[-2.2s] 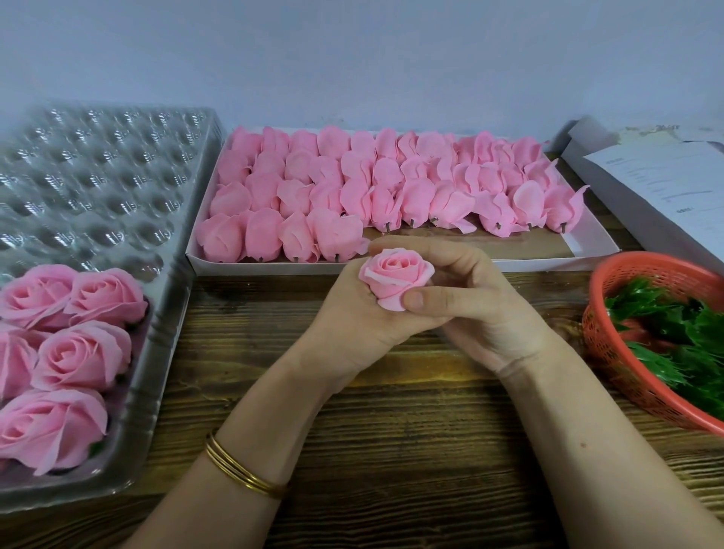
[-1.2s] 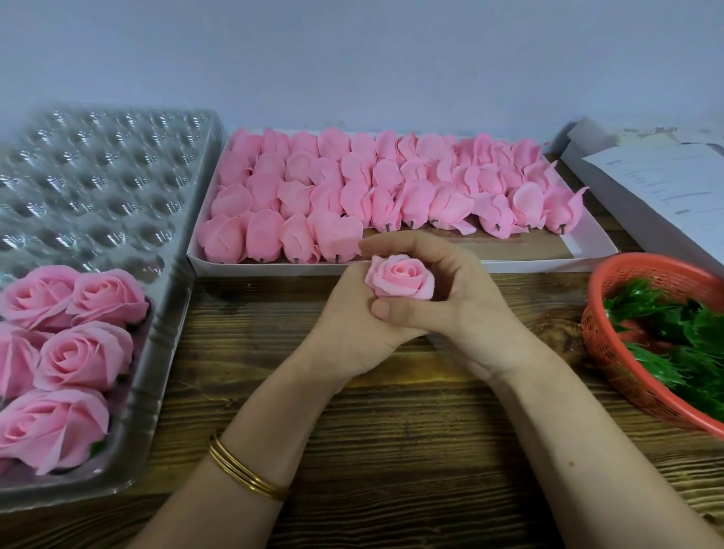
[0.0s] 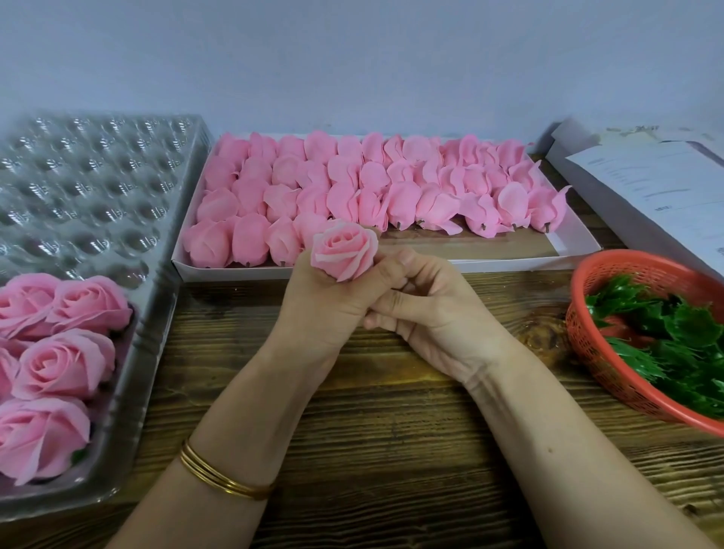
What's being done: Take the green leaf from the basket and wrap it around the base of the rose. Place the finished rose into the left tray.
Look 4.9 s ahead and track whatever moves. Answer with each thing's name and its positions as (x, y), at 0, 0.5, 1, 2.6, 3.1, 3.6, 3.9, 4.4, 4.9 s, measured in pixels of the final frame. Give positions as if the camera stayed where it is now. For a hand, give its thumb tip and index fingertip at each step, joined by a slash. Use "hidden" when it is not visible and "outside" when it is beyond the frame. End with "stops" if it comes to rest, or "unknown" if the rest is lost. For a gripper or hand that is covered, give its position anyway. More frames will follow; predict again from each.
pink foam rose: (344, 250) (351, 256) (351, 247) (311, 258) (184, 247) (91, 239) (125, 254) (124, 256) (118, 255)
left hand: (409, 259)/(406, 251) (408, 268)/(394, 222) (392, 269)/(327, 169) (349, 256)/(342, 252) unknown
right hand: (363, 298)/(351, 272) (363, 303)/(347, 273) (362, 299)/(356, 265) (349, 325)/(343, 268) (358, 318)/(345, 272) (363, 315)/(346, 274) (363, 315)/(345, 274) (369, 308)/(345, 279) (373, 306)/(346, 280)

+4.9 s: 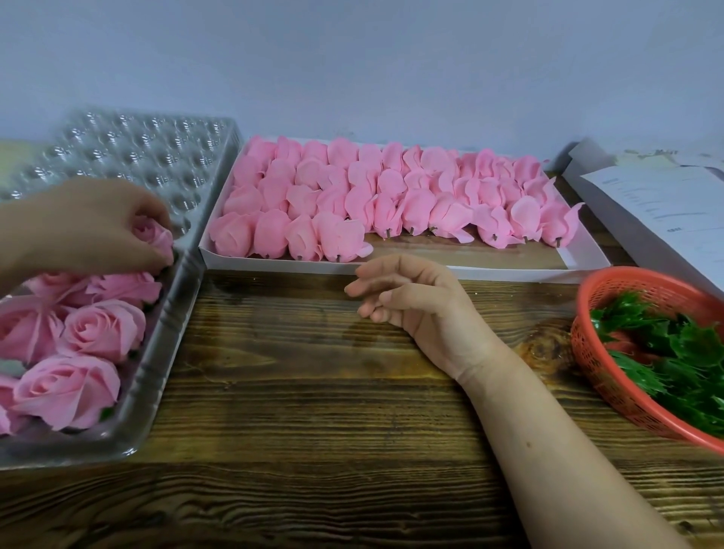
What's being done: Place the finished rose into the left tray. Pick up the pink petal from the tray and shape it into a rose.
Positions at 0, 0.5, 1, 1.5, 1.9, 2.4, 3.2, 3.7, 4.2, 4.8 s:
pink foam rose: (153, 238) (159, 243) (159, 251) (158, 247) (159, 243) (151, 237) (141, 243) stops
left hand: (178, 265)/(168, 241) (171, 271)/(173, 248) (170, 277)/(171, 256) (175, 275)/(166, 246) (175, 276)/(163, 236) (188, 270)/(168, 240) (361, 244)/(359, 239) (358, 265)/(361, 262) (350, 268)/(354, 264) (340, 263)/(343, 259)
right hand: (382, 302)/(358, 275) (384, 302)/(359, 278) (385, 304)/(359, 279) (384, 303)/(359, 279) (383, 304)/(358, 280) (382, 302)/(358, 278) (390, 291)/(376, 271) (378, 226)/(388, 236) (328, 235)/(357, 235) (335, 243)/(345, 235)

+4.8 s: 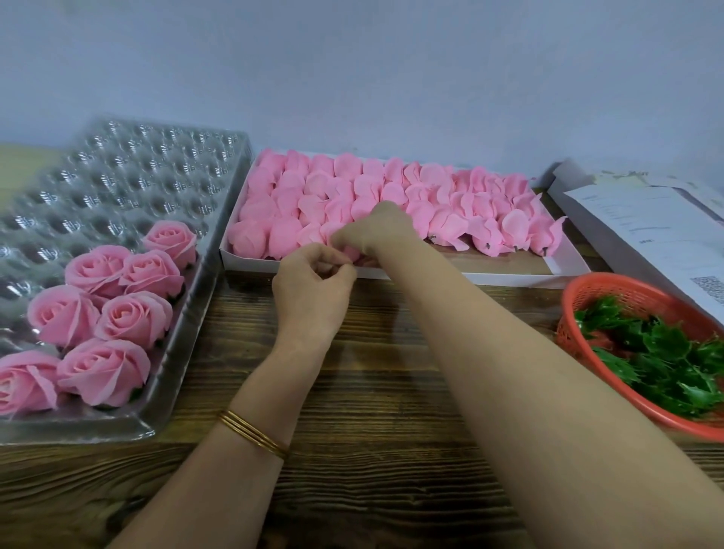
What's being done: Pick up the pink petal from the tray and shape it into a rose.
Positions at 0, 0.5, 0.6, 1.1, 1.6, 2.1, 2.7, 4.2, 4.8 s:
pink foam rosebud with loose petals: (345, 240) (361, 230) (368, 221) (370, 268) (380, 286) (366, 279) (356, 282) (356, 274) (348, 271)
left hand: (351, 265)/(354, 262) (346, 263)/(347, 257) (346, 263)/(342, 254) (397, 313)/(395, 268) (411, 307)/(412, 284) (396, 299)/(397, 286) (389, 302)/(387, 293) (398, 283)/(392, 276) (401, 278)/(395, 279)
right hand: (343, 248)/(353, 241) (361, 247)/(365, 250) (365, 234)/(369, 244) (372, 291)/(371, 272) (367, 306)/(385, 270) (396, 292)/(398, 264) (394, 293)/(385, 280) (354, 312)/(362, 298) (348, 315)/(359, 296)

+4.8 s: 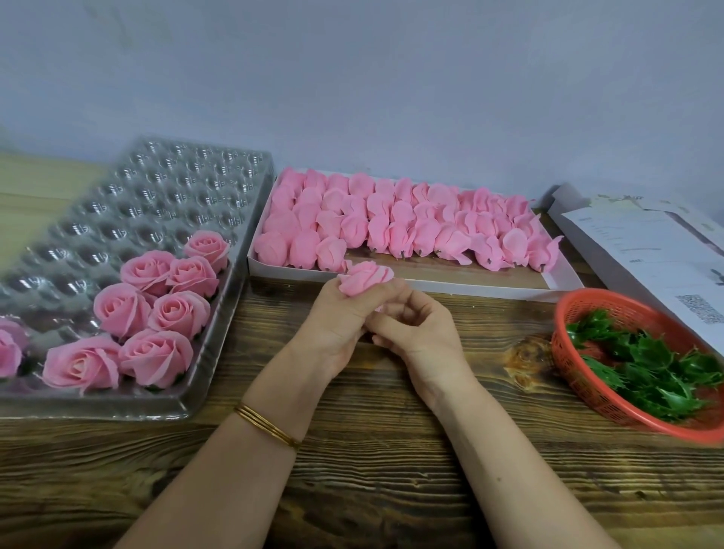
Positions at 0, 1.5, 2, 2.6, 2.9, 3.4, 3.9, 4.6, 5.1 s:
pink foam rosebud with loose petals: (364, 278) (367, 281) (387, 306) (373, 289) (363, 281) (366, 283) (368, 286) (371, 280) (374, 279)
left hand: (409, 287)/(403, 288) (412, 288)/(417, 293) (411, 314)/(418, 304) (405, 287)/(405, 303) (402, 282)/(397, 290) (409, 283)/(409, 291) (408, 292)/(408, 300) (419, 289)/(419, 293) (415, 289)/(420, 291)
right hand: (361, 318)/(371, 302) (367, 316)/(363, 316) (385, 290)/(381, 294) (397, 282)/(374, 290) (357, 325)/(373, 295) (362, 321)/(380, 288) (362, 327)/(396, 273) (369, 323)/(384, 277) (374, 316)/(385, 279)

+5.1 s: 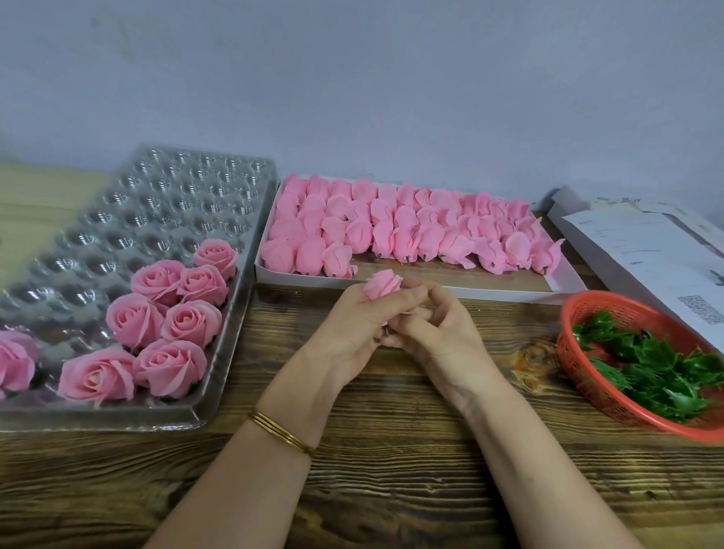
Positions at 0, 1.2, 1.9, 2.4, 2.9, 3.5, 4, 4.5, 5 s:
pink foam rosebud with loose petals: (382, 285) (394, 302) (393, 304) (378, 283) (376, 283) (372, 283) (379, 286) (390, 303) (390, 306)
left hand: (425, 294)/(429, 297) (424, 307)/(424, 307) (420, 306)/(421, 313) (417, 282)/(414, 291) (426, 285)/(418, 298) (419, 289)/(416, 295) (423, 295)/(422, 298) (425, 315)/(431, 305) (421, 318)/(426, 314)
right hand: (384, 322)/(393, 285) (401, 292)/(393, 295) (392, 295)/(385, 299) (371, 335)/(388, 294) (374, 325)/(381, 291) (375, 323)/(386, 293) (375, 332)/(386, 290) (394, 287)/(378, 288) (392, 296)/(387, 292)

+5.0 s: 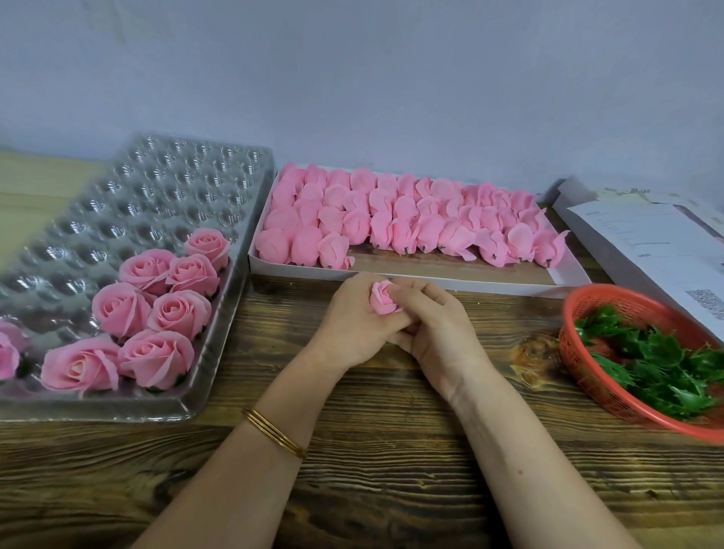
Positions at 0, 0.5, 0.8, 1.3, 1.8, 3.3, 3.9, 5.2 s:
pink foam rosebud with loose petals: (385, 298) (369, 282) (366, 279) (364, 277) (364, 271) (385, 291) (390, 304) (369, 276)
left hand: (417, 310)/(422, 306) (410, 280)/(411, 288) (410, 274)/(401, 290) (411, 270)/(409, 284) (409, 268)/(412, 284) (419, 300)/(417, 305) (418, 318)/(412, 307) (408, 273)/(417, 286)
right hand: (386, 287)/(382, 284) (391, 319)/(379, 286) (358, 326)/(371, 295) (356, 323)/(363, 299) (368, 310)/(363, 302) (394, 272)/(364, 281) (381, 291)/(368, 292) (374, 313)/(366, 306)

